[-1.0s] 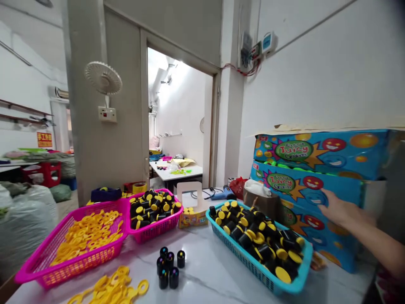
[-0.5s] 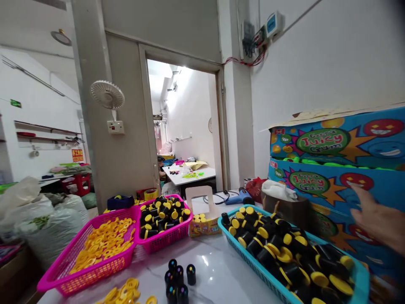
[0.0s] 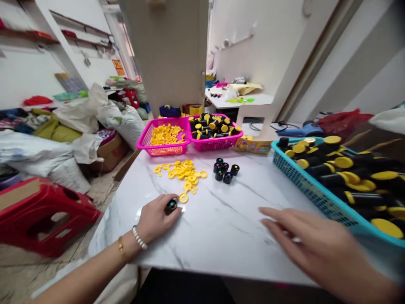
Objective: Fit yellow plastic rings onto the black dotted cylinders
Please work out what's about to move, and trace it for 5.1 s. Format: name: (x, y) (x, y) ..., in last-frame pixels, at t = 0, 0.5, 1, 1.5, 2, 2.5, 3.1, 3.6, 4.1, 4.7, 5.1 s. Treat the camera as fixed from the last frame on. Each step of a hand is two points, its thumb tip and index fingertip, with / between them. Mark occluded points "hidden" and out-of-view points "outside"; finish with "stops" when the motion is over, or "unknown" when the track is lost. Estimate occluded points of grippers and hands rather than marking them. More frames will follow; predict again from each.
black cylinder with teal dot: (171, 205) (165, 195) (166, 196) (177, 190) (176, 192) (180, 203) (178, 208) (180, 200) (179, 205) (245, 180) (238, 186)
yellow plastic ring with small cap: (184, 198) (184, 198) (181, 200) (184, 214) (186, 220) (188, 203) (189, 207) (188, 200) (187, 204) (253, 176) (246, 183)
left hand: (179, 206)/(178, 196) (168, 204)/(168, 195) (167, 201)/(167, 194) (177, 199)/(180, 194) (175, 199)/(179, 188) (180, 208)/(182, 207) (179, 198)/(179, 206) (184, 209)/(185, 204) (183, 210)/(184, 208) (183, 213)/(191, 195) (183, 213)/(191, 196)
right hand: (274, 226)/(265, 213) (179, 192)/(182, 192) (174, 198)/(176, 197) (177, 220)/(178, 209) (182, 218)/(179, 212) (176, 198)/(183, 198) (176, 198)/(185, 197) (182, 195)/(185, 194) (176, 203)/(180, 196) (240, 179)/(248, 178) (237, 185)/(242, 183)

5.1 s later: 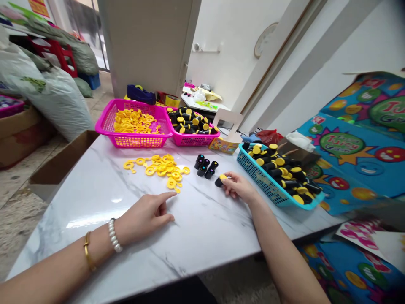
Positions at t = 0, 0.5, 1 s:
right hand: (222, 180)/(222, 179) (226, 176)/(223, 178) (297, 147)/(296, 143)

